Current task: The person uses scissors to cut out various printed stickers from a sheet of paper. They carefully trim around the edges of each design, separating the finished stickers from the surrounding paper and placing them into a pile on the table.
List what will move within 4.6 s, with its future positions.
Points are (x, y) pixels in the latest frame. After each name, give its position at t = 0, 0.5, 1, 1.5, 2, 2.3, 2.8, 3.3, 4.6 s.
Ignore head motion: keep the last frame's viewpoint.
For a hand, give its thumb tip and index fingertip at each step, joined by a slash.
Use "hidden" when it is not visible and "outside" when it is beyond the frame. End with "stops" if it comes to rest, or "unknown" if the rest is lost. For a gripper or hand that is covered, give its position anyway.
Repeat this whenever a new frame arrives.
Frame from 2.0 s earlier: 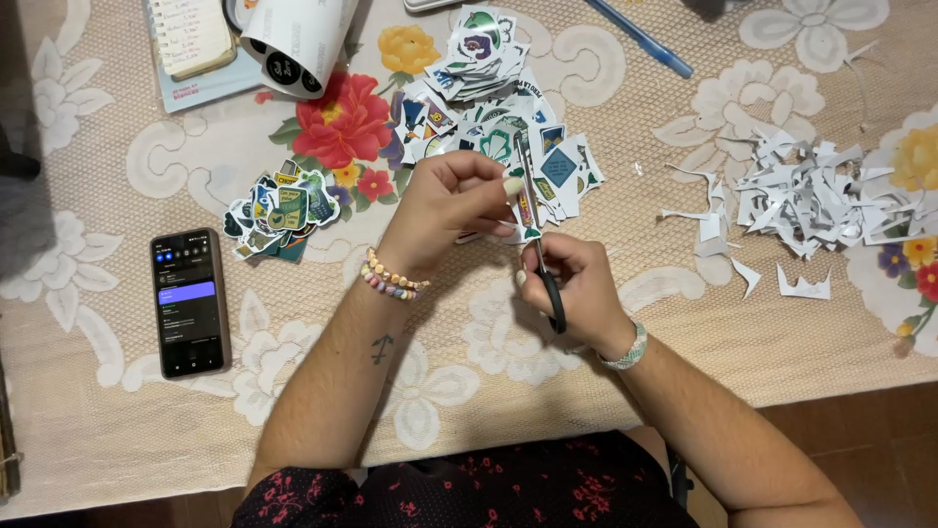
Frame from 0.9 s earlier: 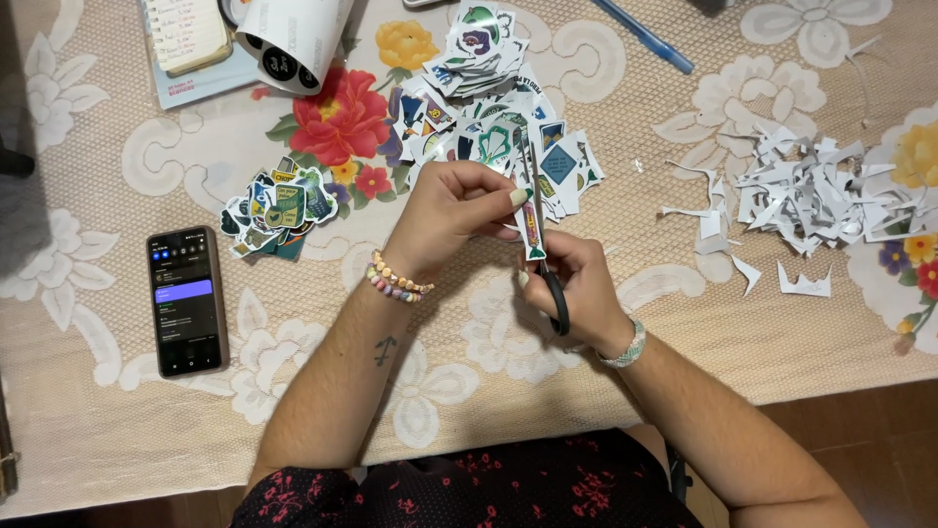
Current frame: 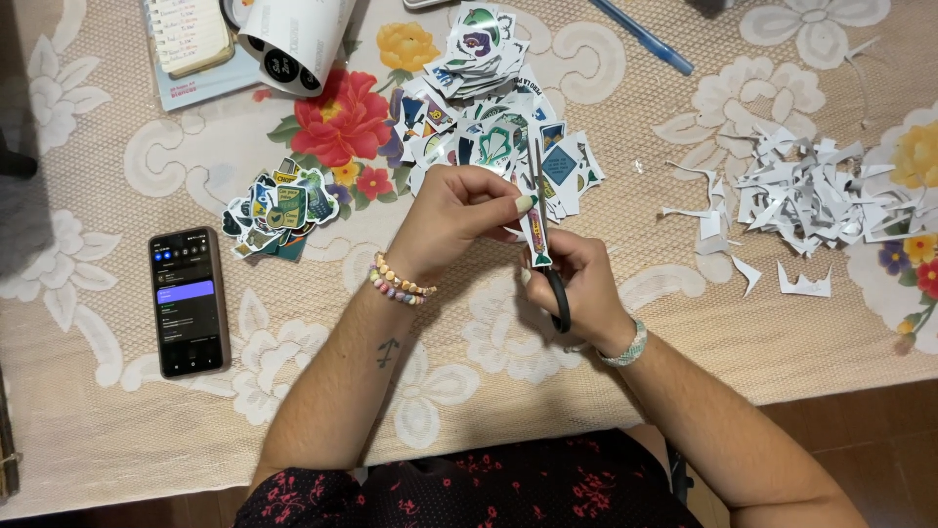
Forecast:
narrow candy-shaped sticker with green ends: (536, 230) (541, 232) (545, 233) (548, 232) (535, 230) (525, 226) (531, 218) (536, 222) (518, 192)
left hand: (528, 204)/(529, 201) (528, 207)/(530, 205) (532, 207)/(535, 209) (532, 206)/(533, 208) (530, 198)/(533, 200) (529, 191)/(530, 189) (539, 202)/(538, 194) (545, 212)/(544, 206) (534, 184)/(531, 181)
right hand: (518, 270)/(524, 268) (520, 269)/(528, 270) (522, 269)/(532, 266) (521, 263)/(531, 262) (528, 266)/(532, 264) (525, 267)/(529, 263) (530, 256)/(538, 253) stops

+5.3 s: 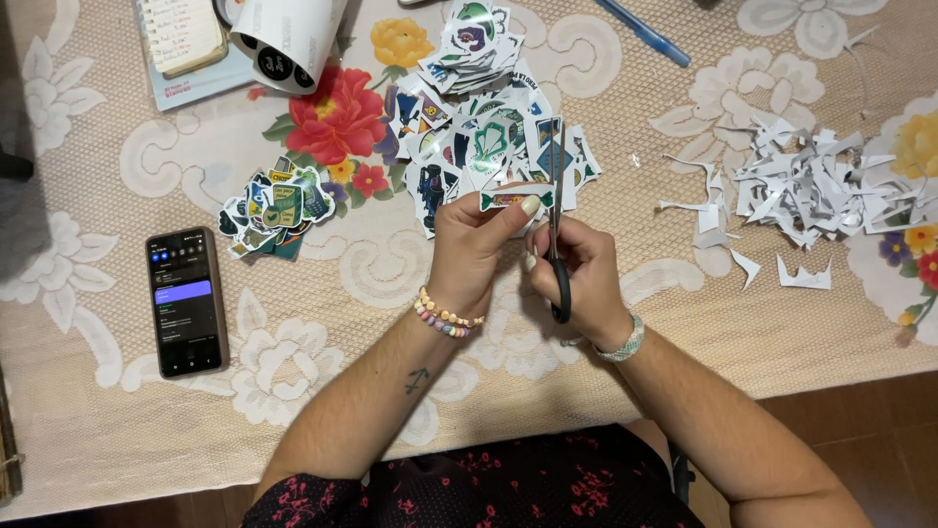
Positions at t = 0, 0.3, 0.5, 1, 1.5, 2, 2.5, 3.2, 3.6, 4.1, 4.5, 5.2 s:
narrow candy-shaped sticker with green ends: (513, 199) (512, 196) (510, 190) (513, 167) (519, 182) (521, 182) (524, 176) (549, 160) (548, 163) (545, 161) (544, 160) (554, 165)
left hand: (540, 201)/(529, 202) (537, 197)/(527, 201) (535, 196)/(525, 202) (524, 179)/(519, 181) (553, 203)/(549, 205) (554, 205)/(550, 207) (539, 203)/(536, 199) (533, 188)/(532, 183) (535, 188)/(531, 180) (535, 187)/(529, 178) (536, 188)/(530, 179) (540, 192)/(537, 184)

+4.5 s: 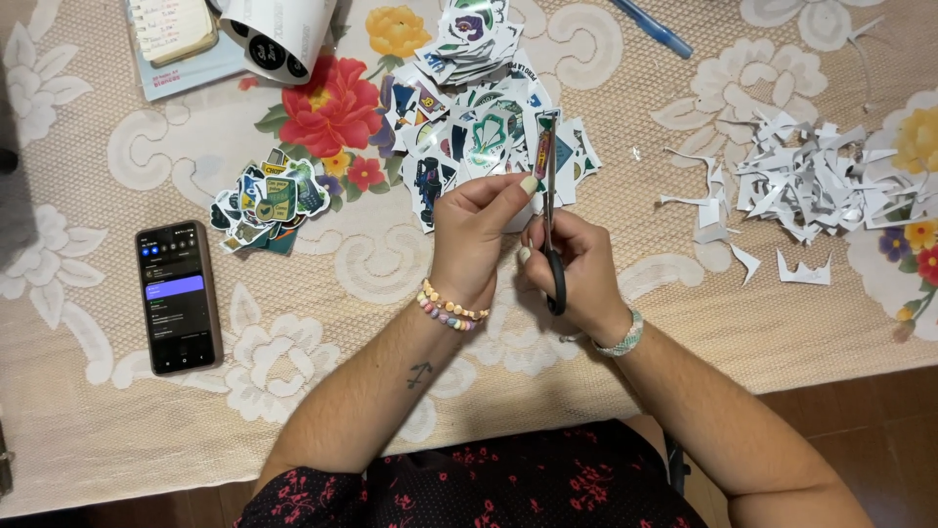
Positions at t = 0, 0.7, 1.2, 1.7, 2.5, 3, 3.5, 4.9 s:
narrow candy-shaped sticker with green ends: (544, 153) (554, 158) (553, 162) (551, 164) (542, 165) (540, 163) (535, 172) (525, 187)
left hand: (536, 181)/(530, 172) (540, 186)/(537, 178) (538, 189)/(537, 183) (540, 192)/(539, 184) (543, 198)/(544, 193) (537, 196)/(536, 188) (528, 181)/(531, 172) (521, 167)/(522, 167)

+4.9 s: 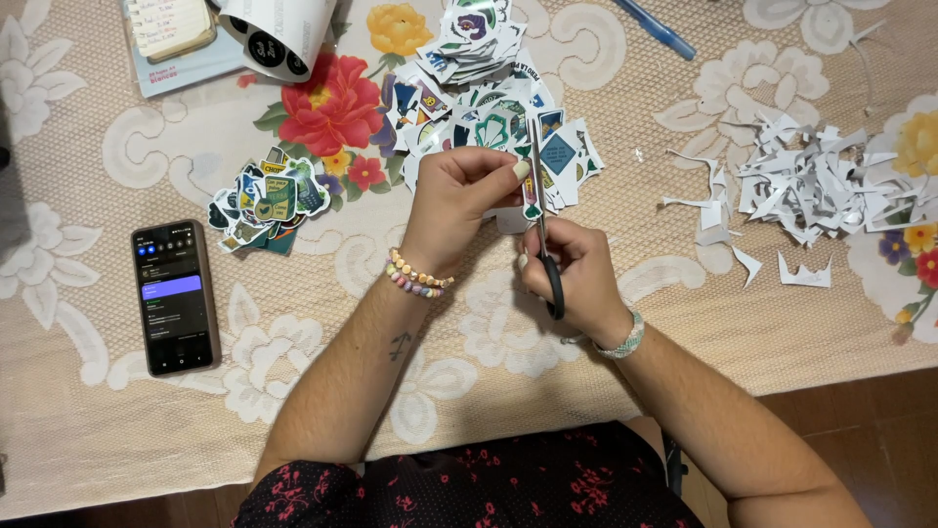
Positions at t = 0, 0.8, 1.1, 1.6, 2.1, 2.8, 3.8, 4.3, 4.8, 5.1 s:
narrow candy-shaped sticker with green ends: (528, 188) (534, 197) (535, 203) (539, 210) (543, 214) (537, 218) (534, 226) (540, 225) (546, 223) (548, 222)
left hand: (523, 168)/(525, 168) (532, 181)/(536, 180) (531, 188)/(532, 188) (537, 196)/(541, 190) (542, 205)/(544, 201) (540, 208)/(542, 202) (536, 190)/(537, 190) stops

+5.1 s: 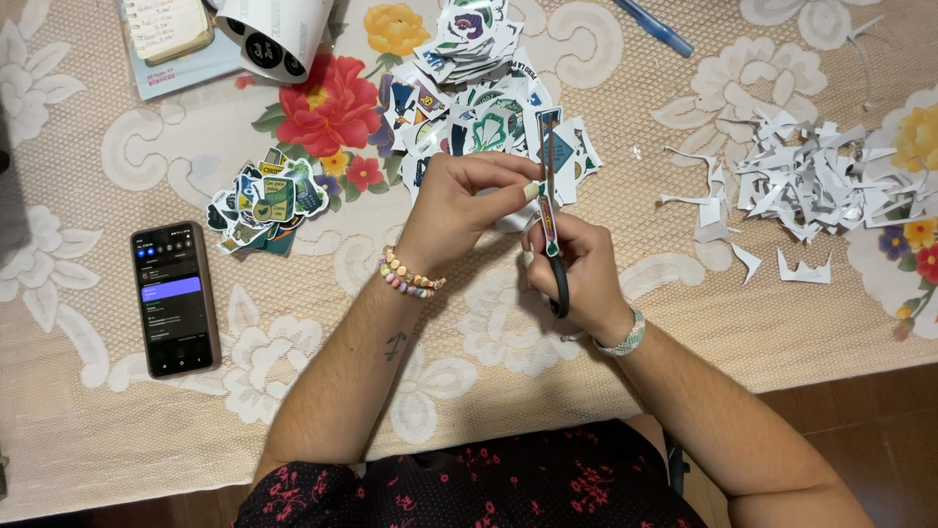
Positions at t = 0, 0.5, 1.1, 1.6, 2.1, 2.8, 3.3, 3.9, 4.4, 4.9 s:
black-handled scissors: (553, 217) (551, 215) (551, 218) (547, 219) (572, 203) (596, 192) (584, 176) (546, 167) (544, 177) (621, 194)
narrow candy-shaped sticker with green ends: (547, 220) (547, 220) (546, 226) (528, 223) (518, 220) (460, 215) hidden hidden hidden hidden
left hand: (533, 194)/(538, 187) (531, 193)/(536, 186) (534, 200)/(537, 196) (531, 191)/(535, 191) (528, 191)/(530, 193) (466, 186)/(463, 182) (267, 172)/(260, 170) (388, 198)/(392, 191) (521, 279)/(513, 233) (517, 280)/(513, 234)
right hand: (523, 257)/(531, 253) (524, 256)/(532, 254) (527, 255)/(533, 253) (527, 254)/(533, 253) (540, 239)/(550, 238) (544, 228)/(563, 227) (538, 213)/(557, 174) (556, 212)/(554, 179) (569, 212)/(565, 192) (618, 245)/(620, 224)

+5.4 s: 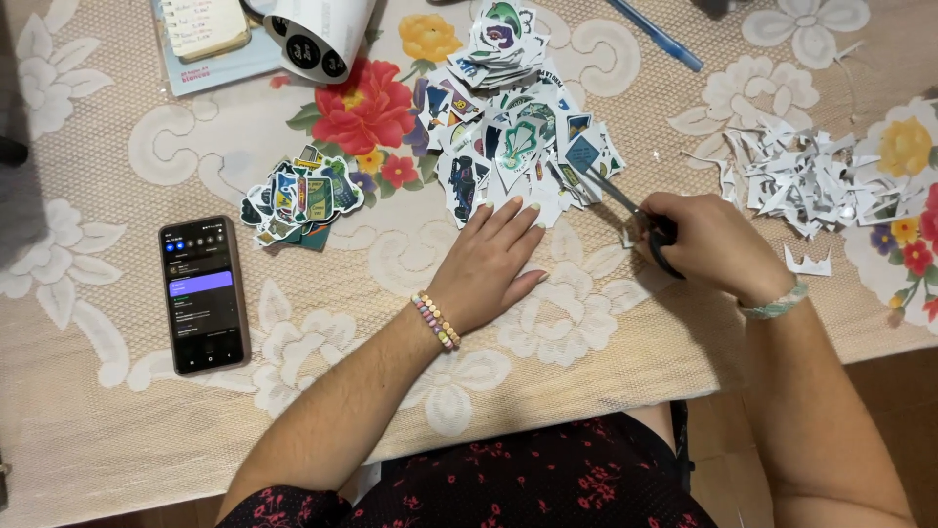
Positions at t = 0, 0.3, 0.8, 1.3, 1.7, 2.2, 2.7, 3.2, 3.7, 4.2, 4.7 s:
black-handled scissors: (627, 204) (805, 135) (598, 104) (604, 88) (638, 101) (552, 195) (599, 162) (630, 146) (576, 177) (593, 165) (564, 200)
teal square sticker on white paper: (582, 153) (582, 153) (582, 153) (586, 153) (581, 171) (516, 224) (525, 229) (528, 246) (521, 231) (518, 234) (505, 201)
left hand: (543, 275)/(542, 232) (542, 274)/(541, 232) (542, 276)/(541, 233) (543, 277)/(540, 231) (546, 264)/(522, 218) (511, 231)/(509, 217) (522, 245)/(524, 228) (524, 254)/(522, 244) (521, 238)/(518, 231) (517, 229)/(521, 230) (499, 198)/(501, 198)
right hand: (646, 240)/(637, 240) (826, 186)/(821, 165) (592, 152)/(593, 129) (594, 137)/(602, 125) (597, 153)/(618, 141) (522, 239)/(535, 212) (553, 205)/(577, 192) (578, 181)/(603, 176) (528, 220)/(557, 206) (543, 204)/(570, 193) (528, 257)/(542, 237)

